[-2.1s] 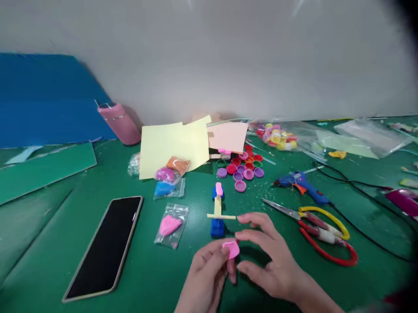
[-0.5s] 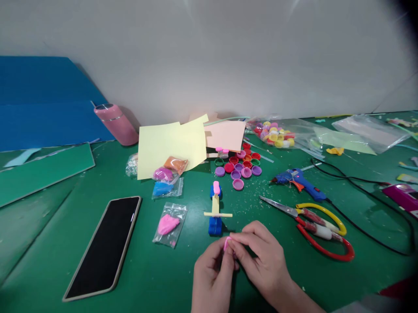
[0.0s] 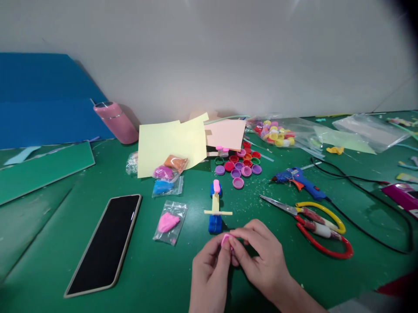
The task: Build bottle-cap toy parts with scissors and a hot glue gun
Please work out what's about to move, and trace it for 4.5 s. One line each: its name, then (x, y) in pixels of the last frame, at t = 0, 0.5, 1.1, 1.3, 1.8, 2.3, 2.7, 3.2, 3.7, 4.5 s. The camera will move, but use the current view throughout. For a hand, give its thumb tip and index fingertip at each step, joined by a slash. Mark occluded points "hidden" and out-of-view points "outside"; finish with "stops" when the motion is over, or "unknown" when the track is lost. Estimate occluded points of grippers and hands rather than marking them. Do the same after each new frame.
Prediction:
small pink clay piece: (227, 241) (232, 247) (230, 248) (231, 241) (229, 242) (228, 243) (229, 247) (229, 249) (229, 247) (227, 243)
left hand: (233, 241)/(236, 236) (236, 241)/(239, 251) (237, 243)/(238, 245) (236, 240)/(234, 235) (233, 242)/(233, 240) (231, 245)/(234, 240) (232, 241)/(235, 242) (230, 248)/(227, 231) (234, 244)/(234, 246) (233, 239)/(231, 243)
right hand: (235, 242)/(228, 239) (242, 236)/(230, 232) (235, 243)/(230, 244) (236, 237)/(232, 242) (235, 240)/(228, 242) (233, 242)/(225, 236) (237, 239)/(230, 232) (234, 244)/(228, 242) (234, 243)/(226, 243) (235, 247)/(229, 243)

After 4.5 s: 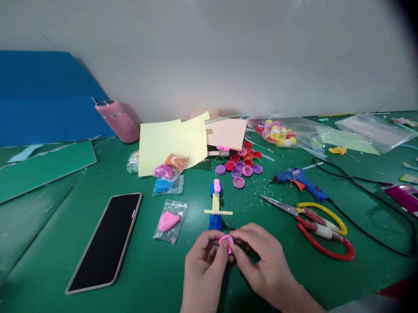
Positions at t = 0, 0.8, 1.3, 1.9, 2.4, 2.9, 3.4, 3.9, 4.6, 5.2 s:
small pink clay piece: (227, 243) (225, 242) (226, 246) (228, 248) (234, 253) (238, 246) (231, 237) (229, 242) (233, 245) (232, 249)
left hand: (233, 239)/(231, 243) (228, 235)/(227, 241) (228, 237)/(228, 245) (231, 239)/(231, 246) (230, 240)/(241, 244) (236, 241)/(241, 244) (229, 241)/(230, 231) (225, 239)/(228, 232) (228, 243)/(232, 237) (225, 244)/(230, 238)
right hand: (235, 247)/(228, 243) (236, 257)/(224, 234) (237, 251)/(224, 241) (240, 252)/(227, 245) (234, 266)/(224, 240) (238, 259)/(228, 234) (238, 250)/(231, 242) (239, 251)/(230, 247) (238, 254)/(231, 254) (243, 257)/(234, 256)

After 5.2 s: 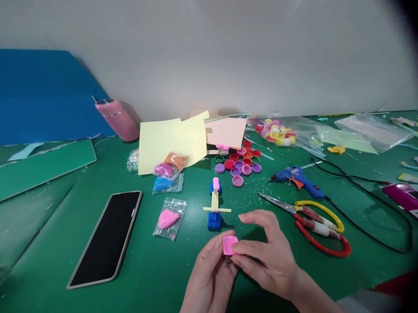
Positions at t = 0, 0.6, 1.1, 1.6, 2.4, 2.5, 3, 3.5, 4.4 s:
small pink clay piece: (230, 245) (232, 247) (232, 245) (229, 241) (224, 246) (223, 246) (223, 244) (226, 253) (229, 253)
left hand: (223, 240)/(228, 235) (225, 239)/(233, 239) (229, 240)/(234, 241) (225, 239)/(229, 227) (228, 240)/(226, 233) (227, 243)/(227, 234) (227, 243)/(227, 233) (230, 246)/(216, 215) (235, 247)/(236, 261)
right hand: (240, 253)/(232, 252) (242, 255)/(234, 253) (237, 257)/(232, 253) (247, 234)/(241, 231) (228, 241)/(227, 244) (228, 242)/(227, 244) (229, 238)/(226, 245) (225, 265)/(216, 250) (226, 264)/(217, 250)

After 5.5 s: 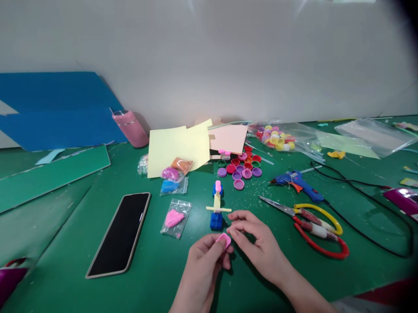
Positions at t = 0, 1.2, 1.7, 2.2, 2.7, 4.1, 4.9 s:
small pink clay piece: (225, 240) (209, 229) (202, 229) (204, 232) (209, 232) stops
blue hot glue gun: (296, 180) (296, 180) (301, 179) (300, 235) (267, 243) (263, 237) (266, 237)
left hand: (228, 236)/(232, 246) (212, 224)/(212, 231) (205, 223)/(204, 230) (206, 228)/(207, 232) (211, 229)/(212, 231) stops
right hand: (234, 231)/(228, 239) (303, 191)/(303, 185) (317, 193)/(308, 185) (299, 274)/(290, 259) (270, 270)/(261, 241) (268, 264)/(261, 253) (269, 263)/(264, 254)

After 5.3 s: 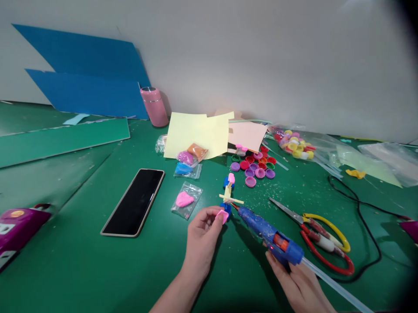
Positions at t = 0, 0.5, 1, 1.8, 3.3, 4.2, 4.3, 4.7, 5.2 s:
blue hot glue gun: (273, 237) (268, 234) (264, 233) (270, 234) (275, 231) (307, 183) stops
left hand: (225, 213)/(225, 215) (226, 213)/(225, 215) (226, 213)/(226, 215) (226, 213)/(226, 215) (226, 213)/(226, 215) (227, 209)/(224, 219) (227, 208)/(224, 218) (228, 206)/(225, 216) (225, 204)/(222, 213)
right hand: (273, 263)/(266, 252) (270, 259)/(263, 249) (265, 257)/(261, 239) (273, 259)/(267, 247) (272, 253)/(266, 243) (315, 188)/(315, 187) (313, 187)/(314, 182) (240, 203)/(230, 193) (232, 205)/(223, 200)

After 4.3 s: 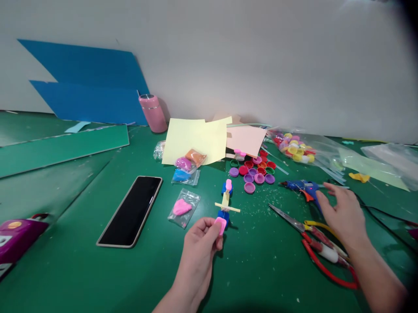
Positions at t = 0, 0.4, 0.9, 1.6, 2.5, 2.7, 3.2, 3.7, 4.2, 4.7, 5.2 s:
small pink clay piece: (221, 225) (222, 222) (219, 219) (221, 215) (222, 215) (222, 216) (223, 216) (223, 216) (224, 216) stops
left hand: (224, 218)/(221, 229) (225, 215)/(222, 226) (221, 213)/(218, 222) (224, 210)/(220, 218) (224, 210)/(221, 217) (225, 210)/(222, 217) (226, 210)/(223, 218) (227, 210)/(224, 218) (228, 212)/(225, 218) stops
right hand: (314, 194)/(315, 187) (237, 212)/(227, 201) (230, 214)/(220, 209) (229, 214)/(220, 209) (232, 217)/(221, 207) (230, 218)/(221, 208) (229, 218)/(221, 209) (231, 217)/(223, 208) (229, 217)/(230, 226) (230, 216)/(231, 226) (233, 216)/(226, 208)

